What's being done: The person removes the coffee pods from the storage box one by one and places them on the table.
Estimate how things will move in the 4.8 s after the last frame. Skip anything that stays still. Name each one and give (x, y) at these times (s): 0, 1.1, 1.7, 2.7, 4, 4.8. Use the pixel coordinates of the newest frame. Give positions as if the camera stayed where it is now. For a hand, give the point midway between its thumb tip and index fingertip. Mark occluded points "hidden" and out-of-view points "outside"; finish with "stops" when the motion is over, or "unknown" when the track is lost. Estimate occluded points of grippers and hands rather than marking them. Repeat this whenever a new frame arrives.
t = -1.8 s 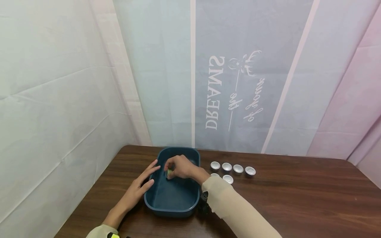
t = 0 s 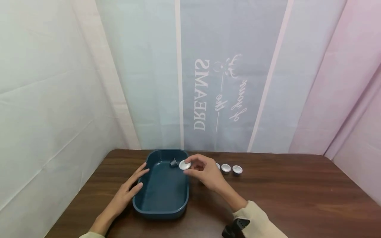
green coffee pod with silver lid: (185, 165) (226, 170) (230, 178) stops
right hand: (187, 168) (228, 174) (233, 181) (232, 186) (232, 185) (239, 172)

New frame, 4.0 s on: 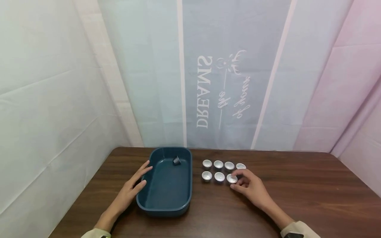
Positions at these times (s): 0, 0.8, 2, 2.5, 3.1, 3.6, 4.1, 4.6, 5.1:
dark coffee pod with silver lid: (177, 161) (177, 161) (177, 161) (177, 161) (177, 161) (176, 160) (176, 161) (171, 172) (171, 171)
right hand: (235, 182) (242, 170) (191, 159) (181, 159) (177, 160) (174, 159) (172, 160) (172, 167) (172, 171)

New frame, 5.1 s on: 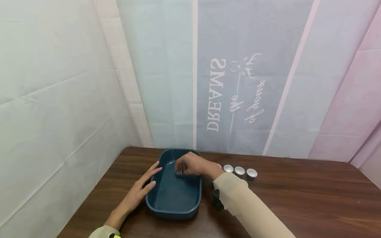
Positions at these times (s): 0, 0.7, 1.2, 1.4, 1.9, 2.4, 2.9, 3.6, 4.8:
dark coffee pod with silver lid: (180, 173) (175, 181) (174, 183) (174, 183) (175, 178) (183, 168) (198, 162) (230, 168) (257, 185)
right hand: (181, 174) (176, 183) (174, 186) (175, 186) (174, 179) (182, 169) (199, 163) (234, 169) (260, 187)

